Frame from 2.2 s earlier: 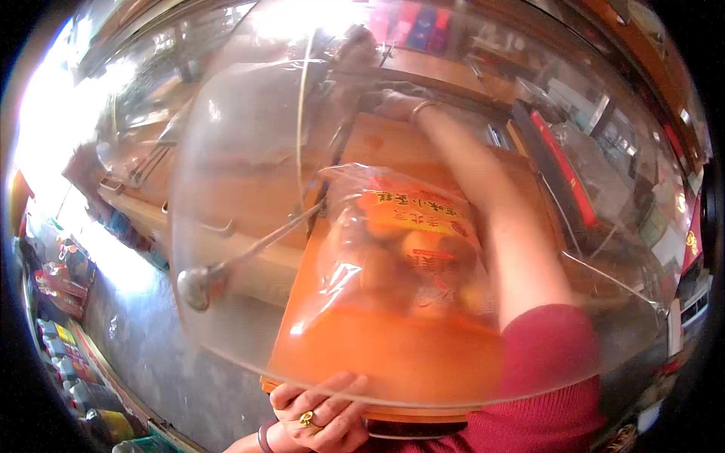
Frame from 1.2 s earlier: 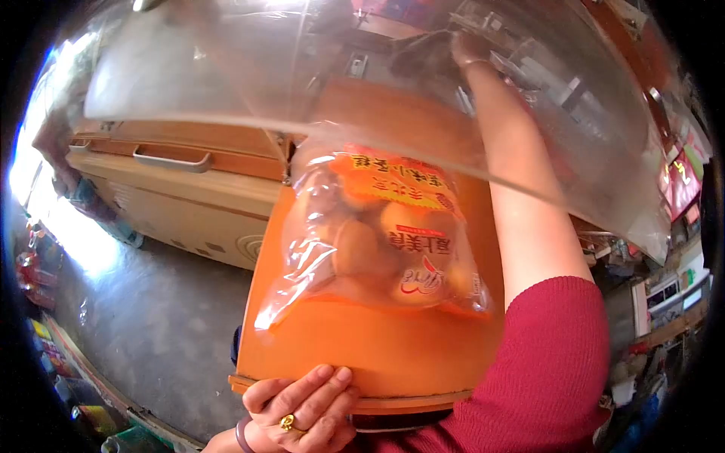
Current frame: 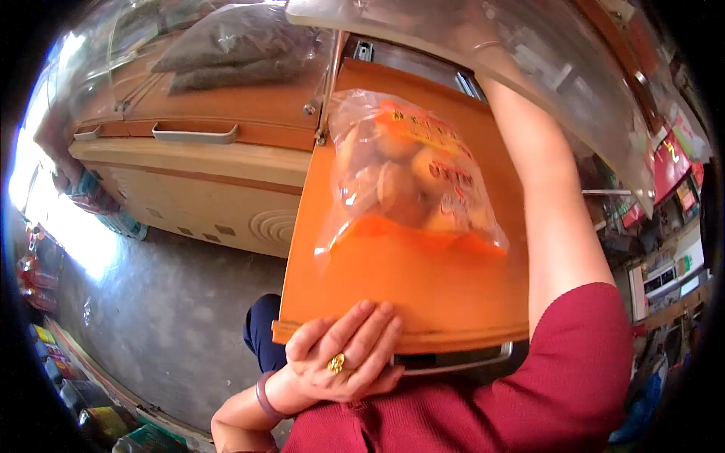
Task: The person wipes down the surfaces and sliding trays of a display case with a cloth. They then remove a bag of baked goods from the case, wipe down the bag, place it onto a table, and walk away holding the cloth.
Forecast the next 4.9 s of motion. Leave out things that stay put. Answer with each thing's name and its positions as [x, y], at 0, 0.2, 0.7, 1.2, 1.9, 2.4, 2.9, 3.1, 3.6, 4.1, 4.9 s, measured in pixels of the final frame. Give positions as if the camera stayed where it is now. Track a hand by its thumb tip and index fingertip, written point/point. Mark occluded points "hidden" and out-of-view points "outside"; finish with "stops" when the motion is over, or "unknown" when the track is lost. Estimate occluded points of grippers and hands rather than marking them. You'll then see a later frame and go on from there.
grey cleaning cloth: [428, 58] [468, 64] [506, 326] [496, 273] [583, 424] [594, 328] [660, 287] hidden hidden hidden hidden
orange and clear bag of honey cakes: [410, 181] [410, 181] [410, 181] [410, 181] [576, 384] [569, 275] [645, 268] [692, 249] hidden hidden hidden
orange sliding tray with metal handle: [410, 210] [421, 208] [415, 205] [415, 204] [430, 117] [439, 114] stops
left hand: [396, 359]/[390, 323] [400, 351]/[395, 313] [396, 351]/[402, 318] [404, 363]/[413, 346] [407, 190]/[407, 186] [514, 280]/[528, 240] [622, 276]/[625, 259] [679, 299]/[671, 282] unknown
right hand: [428, 13]/[412, 3] [472, 25]/[447, 6] [568, 330]/[510, 312] [521, 233]/[496, 227] [585, 397]/[573, 380] [585, 312]/[576, 307] [652, 279]/[643, 275] [700, 274]/[693, 265] unknown

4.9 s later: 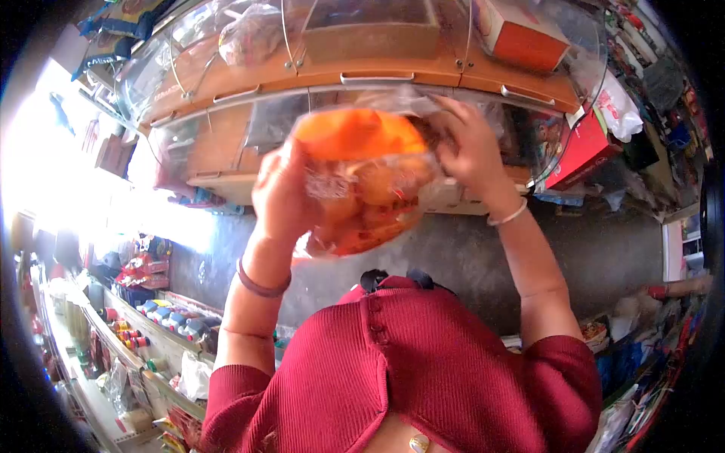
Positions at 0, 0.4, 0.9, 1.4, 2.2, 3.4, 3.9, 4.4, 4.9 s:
grey cleaning cloth: [413, 111] [482, 184] [471, 172] [324, 302] [294, 79] [238, 146] [351, 184] [303, 170] [340, 224]
orange and clear bag of honey cakes: [360, 181] [375, 158] [355, 156] [273, 179] [267, 190] [227, 225] [193, 216] [193, 225] [184, 230]
left hand: [275, 148]/[316, 128] [242, 123]/[299, 97] [250, 106]/[281, 96] [173, 129]/[183, 123] [158, 126]/[162, 125] [118, 215]/[108, 182] [126, 223]/[120, 188] [131, 234]/[127, 200] [128, 241]/[123, 206]
right hand: [433, 152]/[429, 122] [490, 158]/[475, 122] [459, 118]/[462, 118] [329, 301]/[296, 250] outside [291, 187]/[249, 132] [371, 163]/[356, 143] [285, 213]/[274, 174] [334, 251]/[323, 225]

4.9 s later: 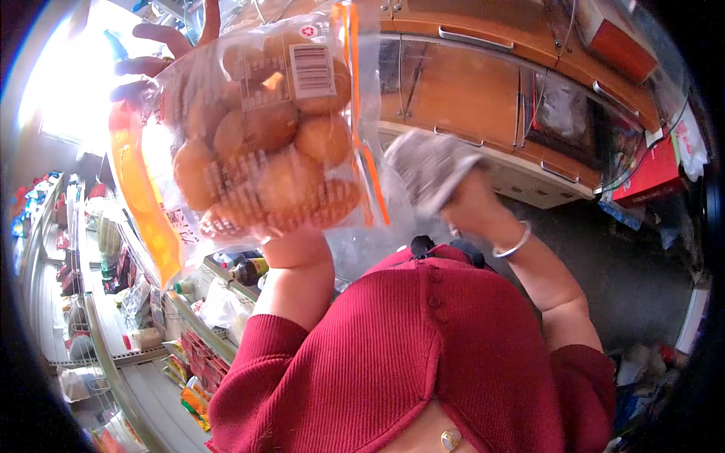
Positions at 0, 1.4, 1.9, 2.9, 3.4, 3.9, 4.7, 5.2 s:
grey cleaning cloth: [431, 168] [455, 209] [443, 148] [461, 177] [521, 95] [560, 39] [573, 64] [476, 137]
orange and clear bag of honey cakes: [255, 142] [257, 121] [272, 116] [359, 53] [352, 34] [396, 60] [384, 37] [356, 80]
left hand: [191, 129]/[198, 82] [192, 119]/[202, 71] [192, 114]/[203, 67] [188, 39]/[200, 18] [216, 84]/[230, 54] [333, 144]/[346, 123] [276, 134]/[293, 97] [268, 119]/[323, 70]
right hand: [417, 195]/[411, 165] [443, 214]/[431, 164] [410, 204]/[402, 191] [481, 95]/[463, 88] [519, 8]/[504, 8] outside outside [496, 51]/[480, 56]

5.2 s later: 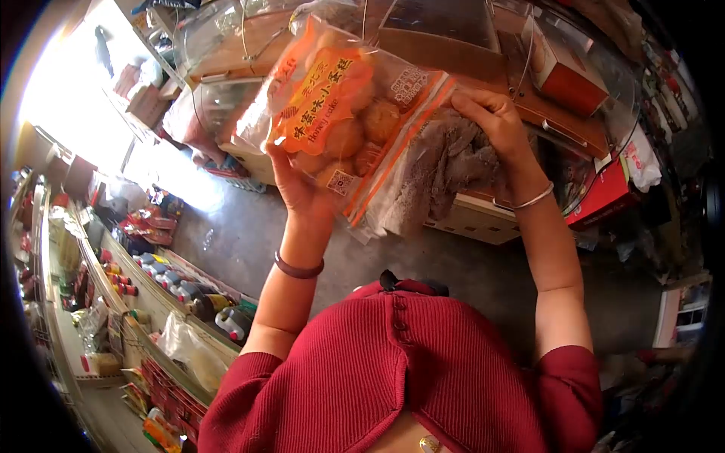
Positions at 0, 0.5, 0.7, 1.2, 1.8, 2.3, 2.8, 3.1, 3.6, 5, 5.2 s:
grey cleaning cloth: [436, 170] [431, 112] [342, 220] [276, 115] [339, 85] [448, 34] [329, 179] [360, 213] [436, 117] [500, 174] [400, 163]
orange and clear bag of honey cakes: [340, 119] [311, 84] [300, 80] [363, 44] [271, 87] [332, 113] [330, 104] [352, 116] [362, 164] [354, 162] [341, 155]
left hand: [260, 144]/[309, 107] [240, 115]/[285, 70] [221, 101]/[257, 66] [287, 137]/[306, 99] [252, 127]/[289, 81] [271, 125]/[323, 102] [243, 160]/[314, 109] [301, 139]/[341, 117] [289, 156]/[337, 136] [302, 130]/[315, 123] [329, 136]/[345, 137]
right hand: [456, 99]/[443, 103] [368, 157]/[386, 109] [344, 255]/[334, 229] [307, 187]/[268, 149] [362, 124]/[343, 88] [441, 77]/[438, 46] [344, 229]/[329, 216] [384, 249]/[371, 243] [451, 171]/[450, 122] [538, 195]/[510, 161] [419, 219]/[412, 162]

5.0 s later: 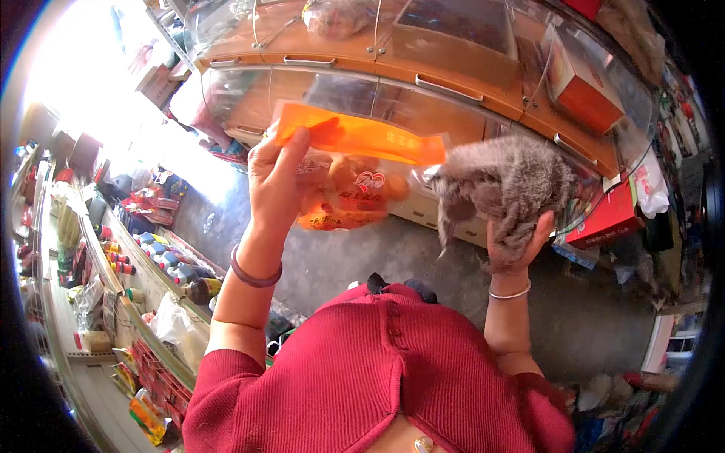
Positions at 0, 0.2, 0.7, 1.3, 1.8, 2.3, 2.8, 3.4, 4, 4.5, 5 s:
grey cleaning cloth: [504, 190] [397, 174] [440, 221] [421, 154] [442, 133] [443, 132] [430, 245] [478, 347] [572, 358] [610, 352] [656, 338]
orange and clear bag of honey cakes: [349, 168] [334, 159] [290, 186] [243, 224] [241, 222] [233, 236] [286, 226] [569, 261] [681, 208] [636, 179] [634, 171]
left hand: [297, 131]/[311, 124] [324, 140]/[341, 141] [229, 162]/[239, 149] [153, 203]/[170, 192] [176, 212]/[185, 206] [188, 225]/[198, 217] [253, 201]/[261, 201] [602, 227]/[599, 230] [693, 185]/[695, 184] [638, 174]/[636, 171] [672, 242]/[675, 235]
right hand: [541, 217]/[516, 177] [412, 234]/[409, 174] [441, 216]/[453, 192] [425, 137]/[434, 110] [436, 111]/[454, 98] [440, 107]/[461, 92] [435, 225]/[439, 225] [498, 348]/[490, 351] [587, 359]/[580, 357] [619, 351]/[616, 348] [661, 339]/[659, 333]

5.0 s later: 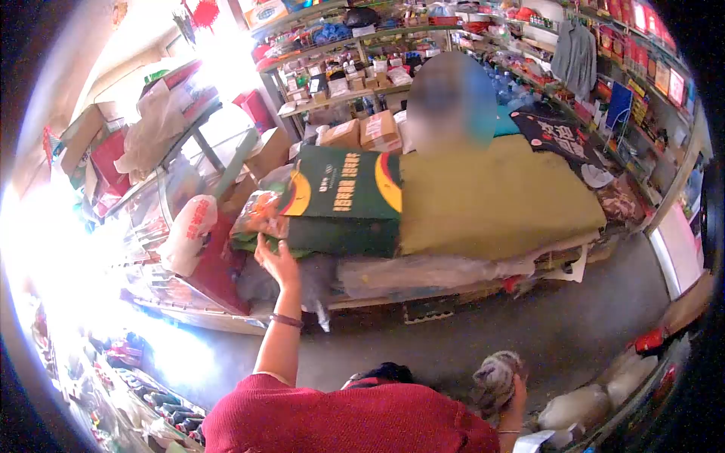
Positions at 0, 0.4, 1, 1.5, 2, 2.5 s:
grey cleaning cloth: [496, 379] [615, 279] [690, 239] [698, 223] [703, 202] hidden
left hand: [280, 243]/[259, 235] [509, 200]/[513, 179] [687, 235]/[691, 223] [696, 222]/[695, 223] [702, 191]/[702, 196] [705, 186]/[705, 187]
right hand: [516, 375]/[513, 363] [635, 286]/[630, 281] [694, 235]/[691, 235] [700, 215]/[699, 217] unknown

